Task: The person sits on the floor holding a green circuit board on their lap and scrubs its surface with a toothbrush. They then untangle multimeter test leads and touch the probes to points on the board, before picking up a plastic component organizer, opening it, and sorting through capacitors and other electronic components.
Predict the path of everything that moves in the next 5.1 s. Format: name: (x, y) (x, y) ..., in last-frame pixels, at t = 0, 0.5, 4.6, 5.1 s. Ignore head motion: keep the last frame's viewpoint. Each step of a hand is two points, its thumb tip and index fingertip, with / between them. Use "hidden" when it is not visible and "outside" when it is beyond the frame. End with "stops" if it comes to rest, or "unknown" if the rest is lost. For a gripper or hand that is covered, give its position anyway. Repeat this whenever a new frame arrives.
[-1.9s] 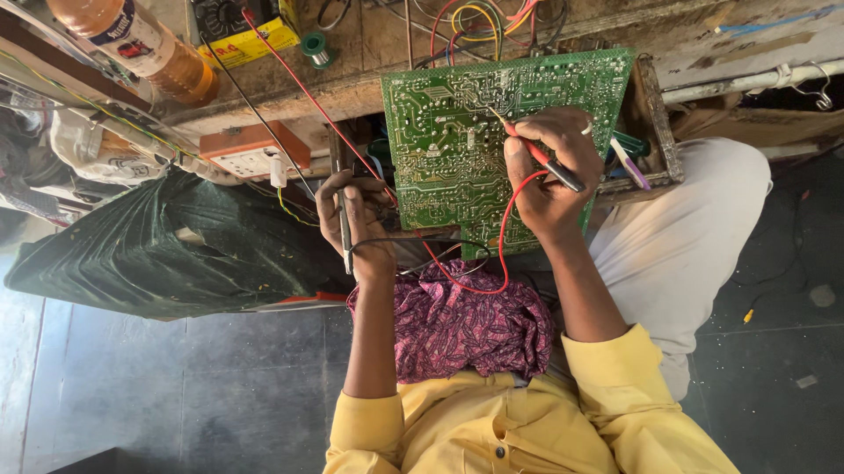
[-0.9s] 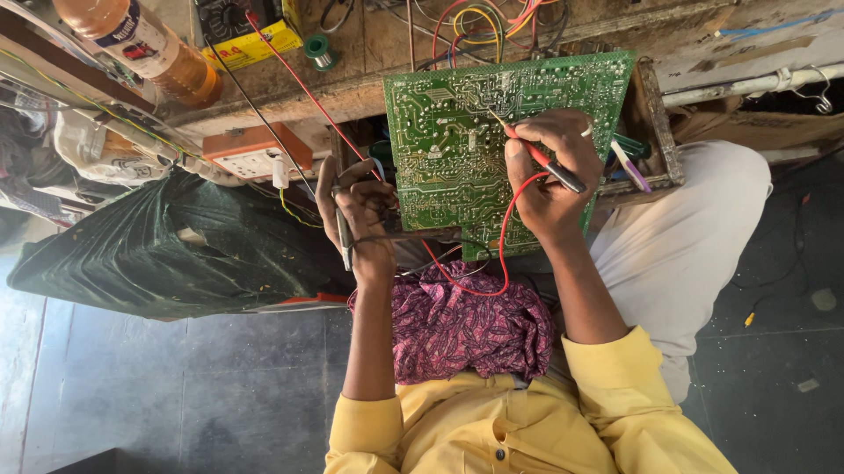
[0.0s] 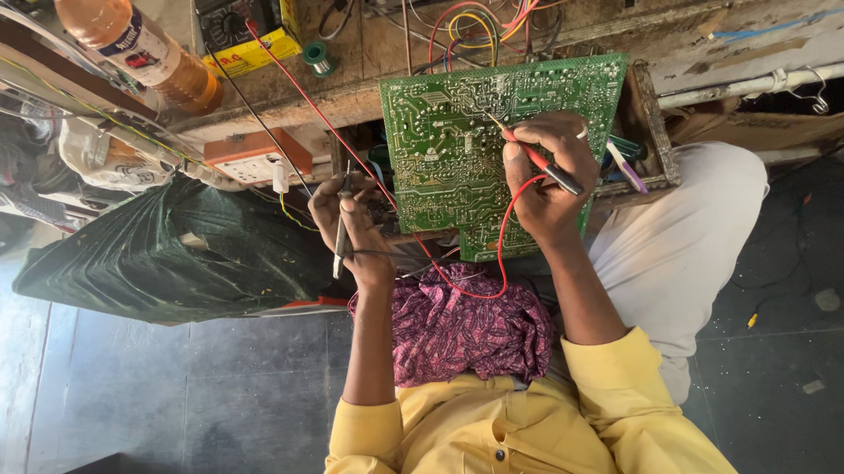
red multimeter probe: (538, 159) (546, 161) (497, 164) (495, 165)
black-lead multimeter probe: (342, 229) (408, 291) hidden hidden
left hand: (344, 201)/(337, 181) (441, 260)/(429, 238) unknown
right hand: (509, 142)/(519, 134) (512, 143)/(527, 130) (470, 155)/(484, 141) (467, 158)/(481, 143)

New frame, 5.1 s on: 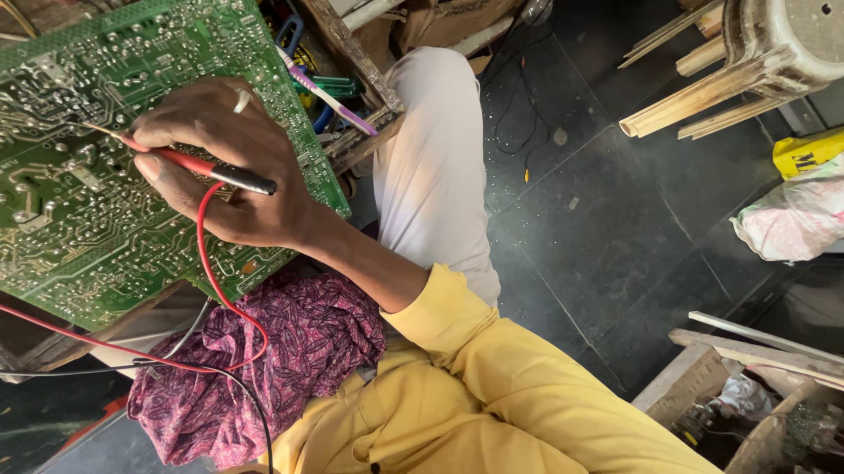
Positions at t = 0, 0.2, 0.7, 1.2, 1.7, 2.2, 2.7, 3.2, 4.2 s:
red multimeter probe: (193, 163) (194, 164) (194, 161) (252, 123) (235, 140) (172, 172) (241, 270) (408, 301) hidden
black-lead multimeter probe: hidden hidden hidden (79, 300) (112, 299) (130, 326) (212, 322) (363, 338) hidden
right hand: (147, 169)/(146, 143) (149, 168)/(149, 143) (150, 167)/(147, 147) (202, 114)/(207, 97) (192, 136)/(175, 119) (129, 179)/(109, 143) (194, 242)/(122, 173) (364, 176)/(343, 141) (394, 173)/(361, 142)

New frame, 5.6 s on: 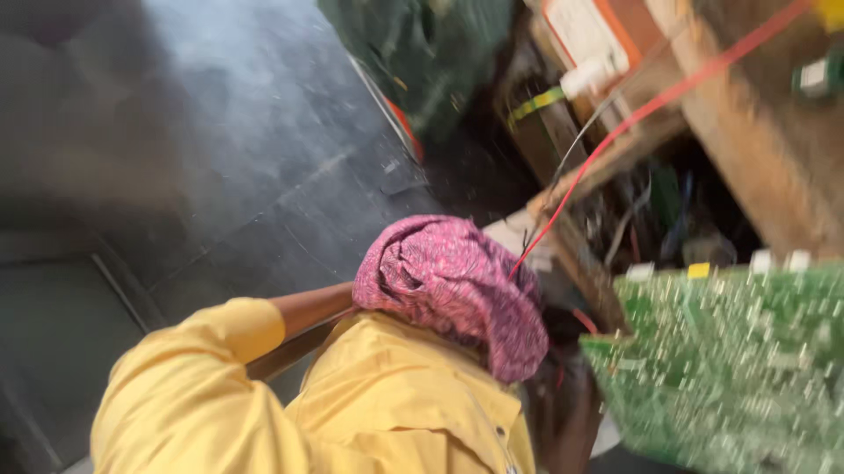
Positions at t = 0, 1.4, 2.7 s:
pink patterned cloth: (451, 287) (379, 377) hidden
left hand: (431, 310)/(452, 283) outside outside
right hand: (543, 387)/(578, 362) (591, 468)/(576, 450) (352, 48)/(374, 19)

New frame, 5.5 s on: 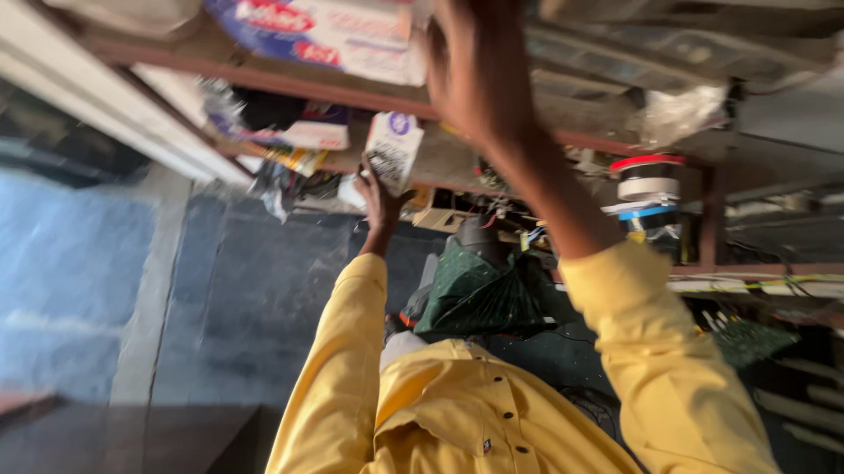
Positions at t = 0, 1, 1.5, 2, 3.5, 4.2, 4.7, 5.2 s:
translucent lidded component organizer: hidden (654, 31) (595, 33) (636, 21) (454, 316) (450, 409) (513, 455) (583, 472)
left hand: (428, 185)/(355, 129) (417, 159)/(339, 130) (501, 48)/(490, 26) outside (377, 400)/(363, 347) outside outside outside
right hand: (418, 27)/outside (659, 135)/(649, 108) outside (829, 13)/(723, 4) unknown

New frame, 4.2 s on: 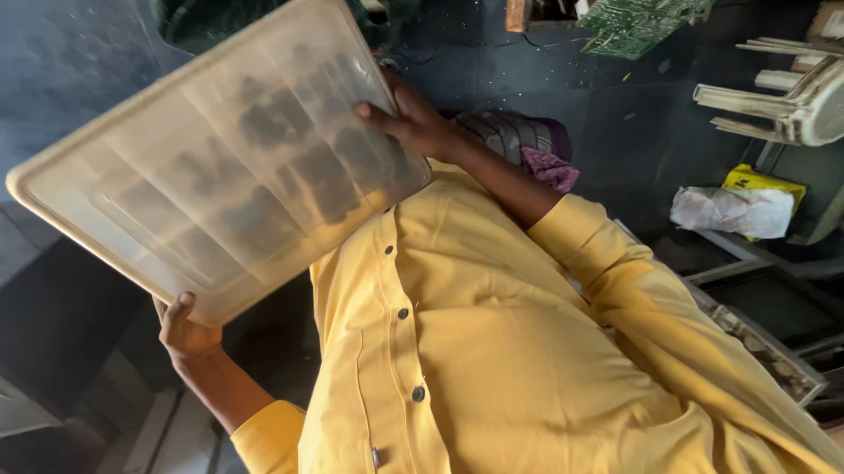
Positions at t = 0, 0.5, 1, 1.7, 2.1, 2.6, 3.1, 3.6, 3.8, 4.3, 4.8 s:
translucent lidded component organizer: (231, 165) (356, 202) (458, 204) (487, 199) (478, 139) (497, 115) (530, 109) (558, 103) (555, 103) (557, 112) (555, 117)
left hand: (182, 299)/(172, 257) (303, 285)/(292, 260) (431, 277)/(407, 262) (456, 261)/(427, 242) (449, 199)/(427, 173) (455, 168)/(431, 126) (452, 52)/(487, 57) (471, 51)/(497, 43) (448, 45)/(466, 36) (460, 46)/(468, 39) (466, 63)/(466, 57)
right hand: (352, 109)/(346, 61) (470, 149)/(453, 123) (502, 122)/(495, 125) (498, 120)/(489, 120) (495, 65)/(483, 59) (584, 45)/(559, 41) (626, 63)/(607, 42) (643, 80)/(660, 42) (644, 85)/(664, 47) (672, 161)/(670, 146) (656, 200)/(640, 191)

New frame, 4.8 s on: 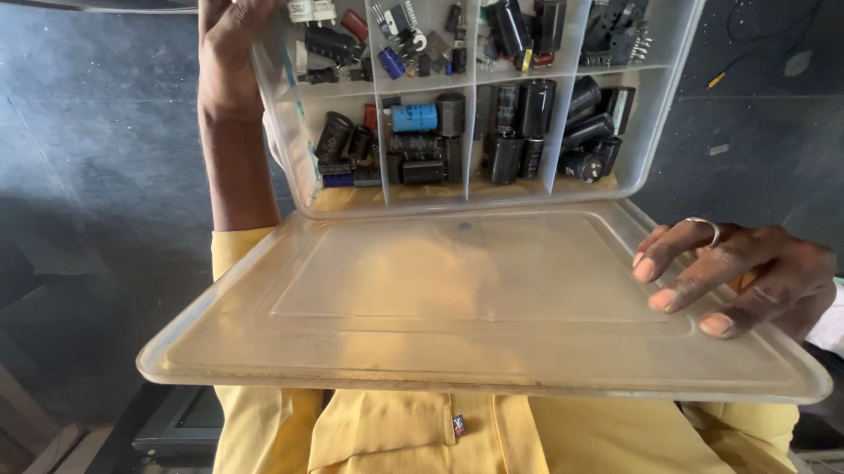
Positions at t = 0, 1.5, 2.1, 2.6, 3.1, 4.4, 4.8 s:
translucent lidded component organizer: (468, 112) (471, 97) (464, 95) (489, 115) (477, 115) (475, 106) (475, 106)
bunch of blue and black capacitors: (414, 121) (414, 121) (414, 121) (414, 121) (414, 121) hidden (355, 106)
left hand: outside (363, 69)/outside (354, 79)/outside (327, 46)/outside (285, 69)/(279, 72) (427, 126)/(431, 121) (395, 118)/(356, 77)
right hand: (761, 361)/(711, 330) (755, 305)/(723, 301) (755, 313)/(729, 301) (719, 303)/(720, 292) (699, 325)/(715, 302) (528, 163)/(522, 142) (508, 165)/(489, 148)

